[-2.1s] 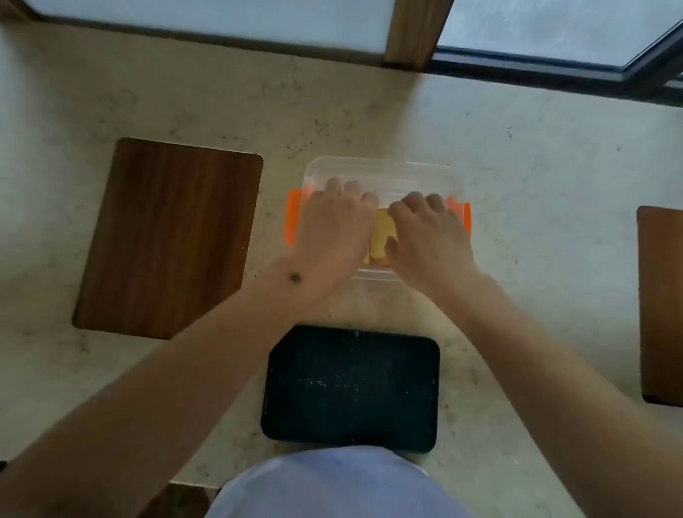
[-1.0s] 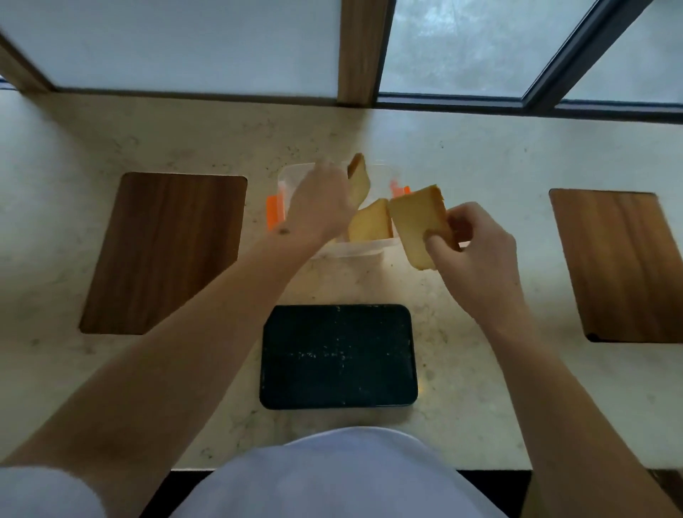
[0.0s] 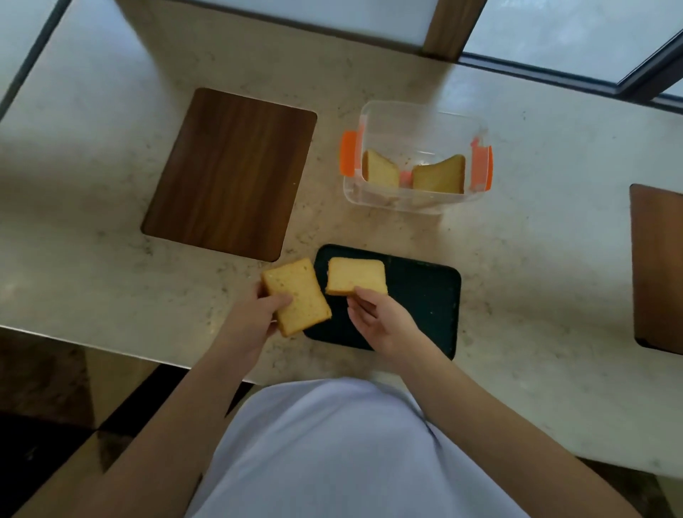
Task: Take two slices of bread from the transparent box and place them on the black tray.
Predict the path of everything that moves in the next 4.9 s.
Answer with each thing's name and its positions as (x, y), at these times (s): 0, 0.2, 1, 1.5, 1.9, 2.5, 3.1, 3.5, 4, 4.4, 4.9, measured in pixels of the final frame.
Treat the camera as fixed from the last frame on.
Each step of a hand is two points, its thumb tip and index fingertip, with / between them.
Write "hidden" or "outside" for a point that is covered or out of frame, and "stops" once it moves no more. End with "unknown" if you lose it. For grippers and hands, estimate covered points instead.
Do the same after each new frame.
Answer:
slice of bread: (356, 276) (345, 268) stops
slice of bread: (297, 296) (289, 298) (290, 296) (293, 298) (300, 296) (362, 294) (350, 322) (339, 316) (341, 318) stops
left hand: (289, 295)/(283, 276) (281, 296)/(275, 279) (283, 295)/(276, 280) (286, 294)/(278, 281) (294, 291)/(285, 278) (357, 295)/(353, 274) (328, 325)/(323, 323) (319, 320)/(310, 329) (319, 321)/(325, 296) (323, 329)/(325, 300) (334, 328)/(334, 295)
right hand: (353, 291)/(354, 292) (341, 287)/(339, 286) (352, 300)/(377, 284) (342, 291)/(374, 270) (339, 289)/(371, 267) (385, 303)/(384, 294) (372, 316)/(378, 308) (366, 312)/(372, 300) (369, 326)/(368, 310) stops

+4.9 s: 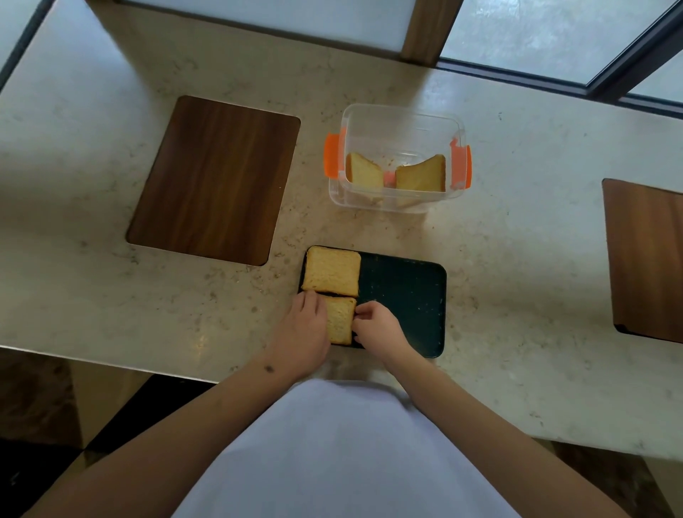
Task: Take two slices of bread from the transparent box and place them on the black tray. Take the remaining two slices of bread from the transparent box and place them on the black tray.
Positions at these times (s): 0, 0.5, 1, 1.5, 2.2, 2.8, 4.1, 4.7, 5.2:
slice of bread: (420, 175) (420, 175) (420, 175) (420, 187) (461, 168) (415, 302) (415, 284) stops
slice of bread: (364, 172) (364, 172) (364, 172) (378, 187) (406, 141) (354, 291) (373, 309) (417, 336) (423, 335)
left hand: (324, 328)/(323, 296) (336, 330)/(339, 284) (399, 145)/(406, 139) (382, 157)/(384, 169) (386, 148)/(378, 133) (343, 308)/(336, 287) (358, 327)/(349, 300) (389, 326)/(380, 312) (397, 351)/(386, 319)
right hand: (357, 324)/(355, 310) (355, 304)/(353, 287) (426, 151)/(422, 141) (412, 161)/(411, 162) (483, 172)/(486, 165) (431, 310)/(426, 304) (417, 307)/(404, 315) (431, 337)/(434, 329) (433, 338)/(440, 327)

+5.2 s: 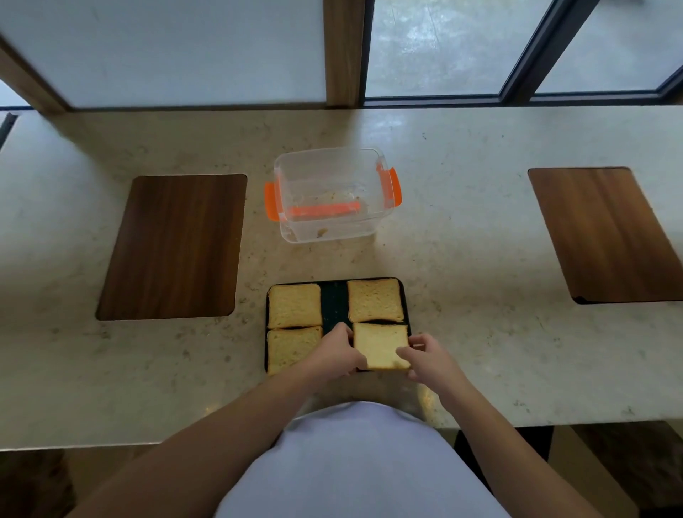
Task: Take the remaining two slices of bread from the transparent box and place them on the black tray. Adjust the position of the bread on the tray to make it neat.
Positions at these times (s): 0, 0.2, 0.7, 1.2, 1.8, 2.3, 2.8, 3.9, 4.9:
slice of bread: (290, 348) (290, 348) (290, 348) (290, 348) (290, 348) (290, 348) (290, 348) (293, 345) (304, 339)
left hand: (367, 368)/(354, 339) (371, 370)/(354, 334) (366, 357)/(358, 345) (367, 349)/(351, 323) (270, 317)/(255, 305) (288, 323)/(267, 299) (301, 315)/(269, 296) (281, 342)/(273, 332) (298, 342)/(288, 334)
right hand: (398, 347)/(406, 336) (400, 345)/(405, 330) (400, 350)/(404, 343) (397, 339)/(403, 337) (330, 322)/(334, 308) (312, 315)/(326, 303) (318, 312)/(329, 308) (321, 339)/(334, 343) (320, 337)/(334, 342)

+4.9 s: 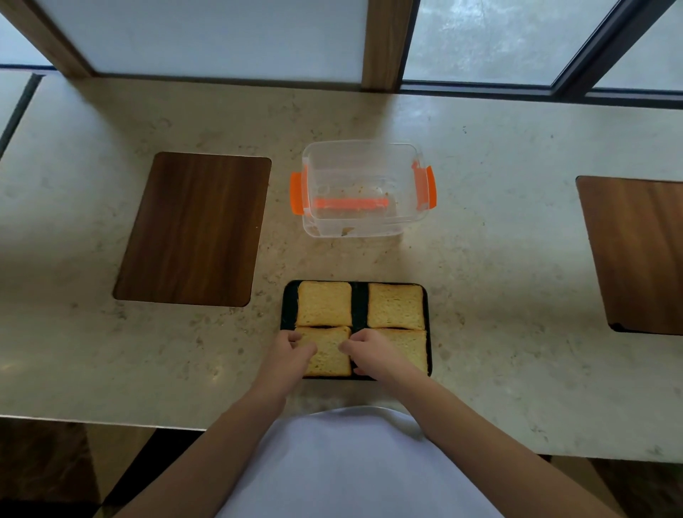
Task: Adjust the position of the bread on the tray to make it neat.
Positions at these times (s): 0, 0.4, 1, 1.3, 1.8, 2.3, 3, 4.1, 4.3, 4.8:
slice of bread: (322, 351) (327, 352) (343, 348) (343, 348) (343, 348) (343, 348) (343, 348) (327, 353) (323, 352) (320, 352)
left hand: (314, 345)/(303, 334) (315, 342)/(302, 328) (386, 305)/(371, 289) (384, 303)/(370, 291) (382, 307)/(363, 297) (380, 308)/(363, 300) (380, 306)/(362, 297) (301, 330)/(308, 327) (297, 328)/(290, 315) (298, 328)/(301, 322)
right hand: (337, 344)/(350, 348) (349, 346)/(359, 350) (420, 305)/(429, 296) (419, 311)/(430, 300) (411, 309)/(424, 301) (404, 306)/(417, 298) (400, 305)/(413, 296) (340, 334)/(345, 329) (338, 334)/(344, 327) (335, 330)/(340, 327)

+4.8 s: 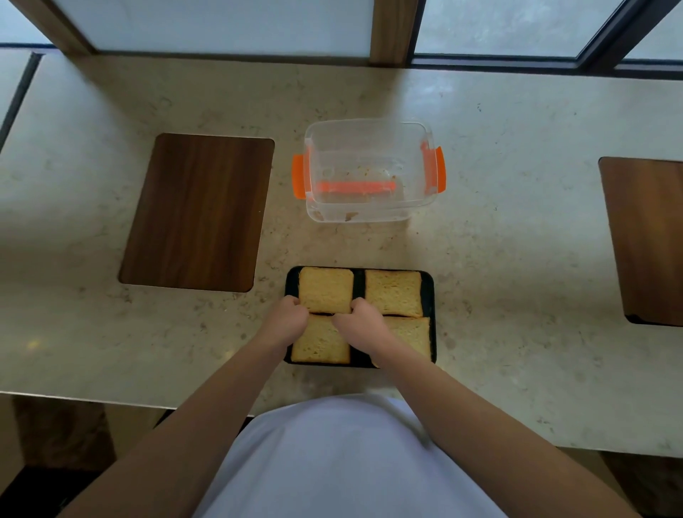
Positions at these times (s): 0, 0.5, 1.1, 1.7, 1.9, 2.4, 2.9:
slice of bread: (409, 336) (409, 336) (403, 343) (403, 342) (399, 343) stops
left hand: (300, 314)/(304, 308) (303, 309)/(305, 308) (386, 326)/(372, 308) (387, 330)/(371, 317) (382, 329)/(370, 318) (377, 310)/(356, 296) (381, 309)/(363, 305)
right hand: (338, 317)/(343, 315) (339, 318)/(342, 317) (422, 330)/(435, 304) (417, 336)/(427, 324) (414, 334)/(421, 322) (416, 316)/(423, 308) (409, 314)/(414, 305)

